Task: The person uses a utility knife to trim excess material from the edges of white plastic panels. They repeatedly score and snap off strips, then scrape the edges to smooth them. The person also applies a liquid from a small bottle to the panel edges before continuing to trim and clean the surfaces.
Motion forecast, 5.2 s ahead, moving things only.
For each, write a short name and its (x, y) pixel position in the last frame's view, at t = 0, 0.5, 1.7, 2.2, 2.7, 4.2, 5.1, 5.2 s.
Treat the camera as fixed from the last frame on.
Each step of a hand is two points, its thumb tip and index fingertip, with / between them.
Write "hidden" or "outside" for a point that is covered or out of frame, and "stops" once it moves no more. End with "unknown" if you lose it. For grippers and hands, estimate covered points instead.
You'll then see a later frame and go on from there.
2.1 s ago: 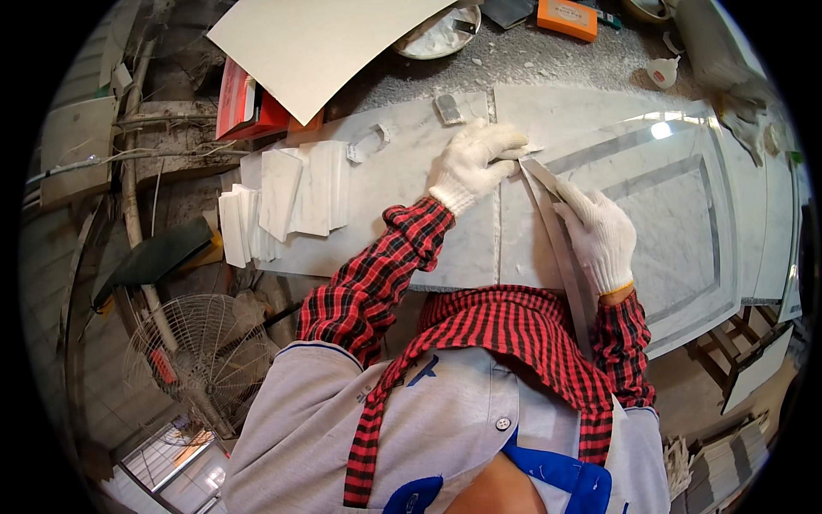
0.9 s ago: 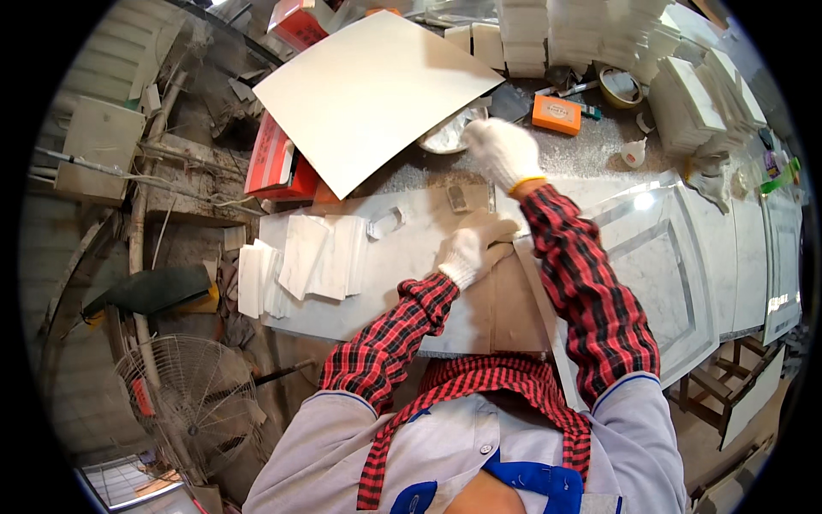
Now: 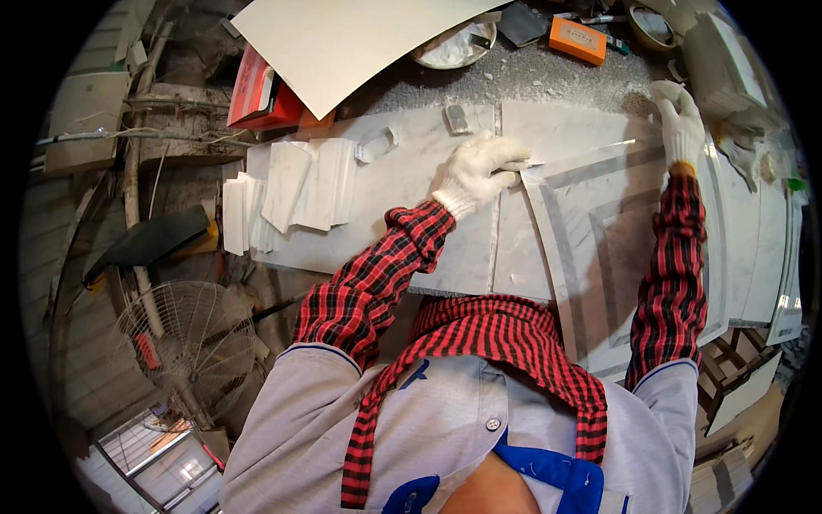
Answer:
small plastic glue bottle: (663, 94) (571, 218) (565, 208) (559, 205) (556, 201) (583, 221) (616, 108) (620, 82)
small angled corner piece: (530, 163) (530, 165) (531, 166) (531, 166) (531, 167) hidden (470, 161) (470, 161)
left hand: (510, 176)/(521, 156) (510, 177)/(521, 158) (514, 178)/(524, 158) (516, 179)/(526, 158) (516, 180)/(524, 159) (532, 196)/(536, 162) (472, 227)/(466, 208) (510, 256)/(515, 241)
right hand: (661, 94)/(663, 86) (581, 236)/(588, 220) (574, 213)/(582, 205) (567, 209)/(576, 201) (561, 204)/(573, 202) (589, 235)/(594, 221) (616, 114)/(622, 107) (616, 94)/(625, 89)

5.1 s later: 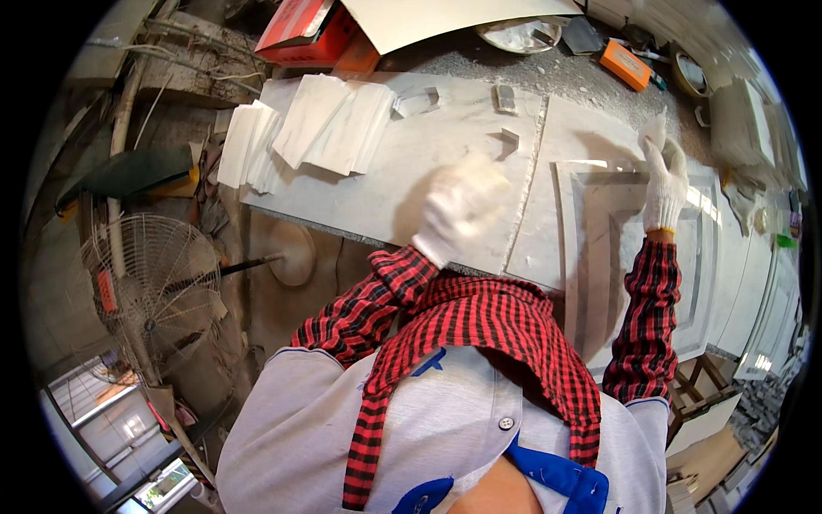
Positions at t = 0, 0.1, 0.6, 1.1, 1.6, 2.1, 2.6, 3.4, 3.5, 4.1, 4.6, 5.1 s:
flat metal scraper blade: hidden hidden hidden hidden (546, 40) (547, 42) (539, 46) (607, 188) (601, 190) (600, 190) (601, 180) (644, 186)
small plastic glue bottle: (652, 136) (659, 116) (668, 111) (663, 107) stops
left hand: (502, 205)/(502, 184) (532, 243)/(541, 228) (542, 258)/(557, 238) (546, 255)/(553, 242) (549, 252)/(552, 242) (550, 251)/(552, 239) (551, 252)/(555, 241) (545, 259)/(555, 239) (545, 257)/(555, 241) (545, 256)/(554, 238) (545, 256)/(554, 239) (552, 255)/(561, 235)
right hand: (651, 141)/(655, 137) (653, 125)/(660, 124) (662, 116)/(674, 112) (595, 81)/(613, 61) (552, 46)/(555, 41) (562, 47)/(562, 38) (557, 46)/(552, 42) (629, 210)/(626, 198) (622, 208)/(620, 196) (620, 207)/(618, 196) (623, 199)/(621, 187) (660, 209)/(661, 200)

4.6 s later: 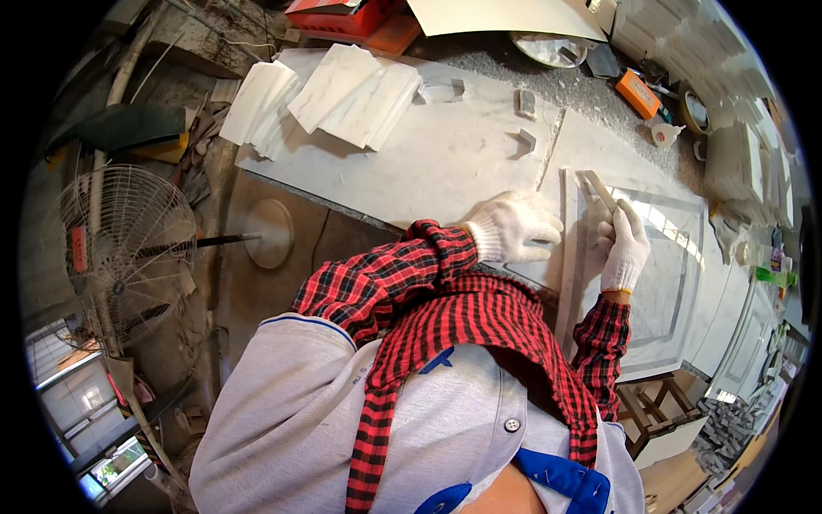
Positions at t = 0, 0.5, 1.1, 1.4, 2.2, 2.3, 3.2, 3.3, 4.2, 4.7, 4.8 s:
flat metal scraper blade: (601, 191) (639, 202) (648, 210) (647, 209) (621, 214) (614, 214) (584, 193) (584, 192) (575, 178) (575, 189) (577, 195)
left hand: (544, 254)/(554, 239) (552, 253)/(563, 235) (579, 217)/(580, 173) (582, 215)/(584, 169) (568, 259)/(581, 220) (558, 244)/(569, 212) (554, 253)/(557, 239) stops
right hand: (620, 210)/(618, 200) (652, 224)/(652, 217) (657, 236)/(660, 228) (656, 236)/(658, 228) (635, 231)/(631, 230) (628, 231)/(626, 235) (578, 212)/(590, 194) (577, 212)/(588, 192) (574, 199)/(580, 179) (582, 209)/(582, 184) (584, 214)/(582, 190)

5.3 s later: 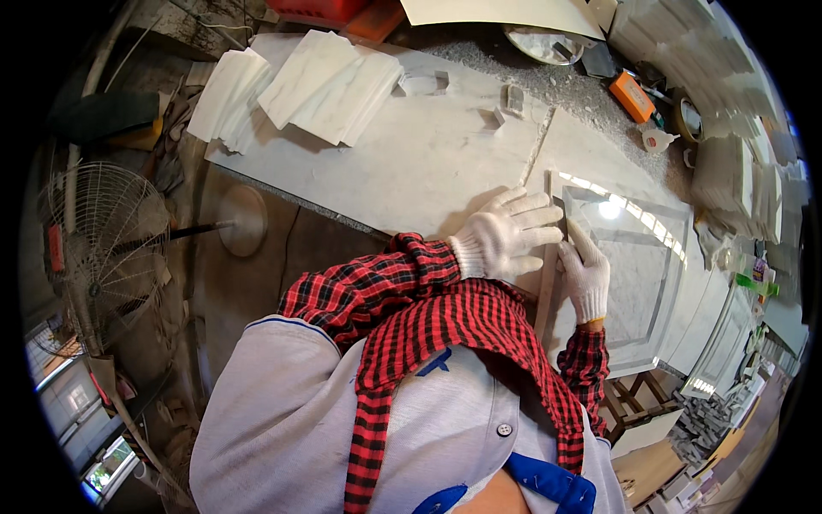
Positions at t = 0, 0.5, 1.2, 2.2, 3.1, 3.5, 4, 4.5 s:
flat metal scraper blade: (561, 218) (567, 176) (565, 184) (578, 205) (564, 185) (564, 186) (563, 187) (564, 196)
left hand: (539, 259)/(554, 237) (535, 261)/(545, 246) stops
right hand: (565, 245)/(571, 224) (571, 199)/(576, 181) (576, 206)/(573, 183) (595, 220)/(590, 198) (583, 203)/(577, 184) (584, 204)/(576, 184) (582, 210)/(577, 186) (587, 225)/(580, 195)

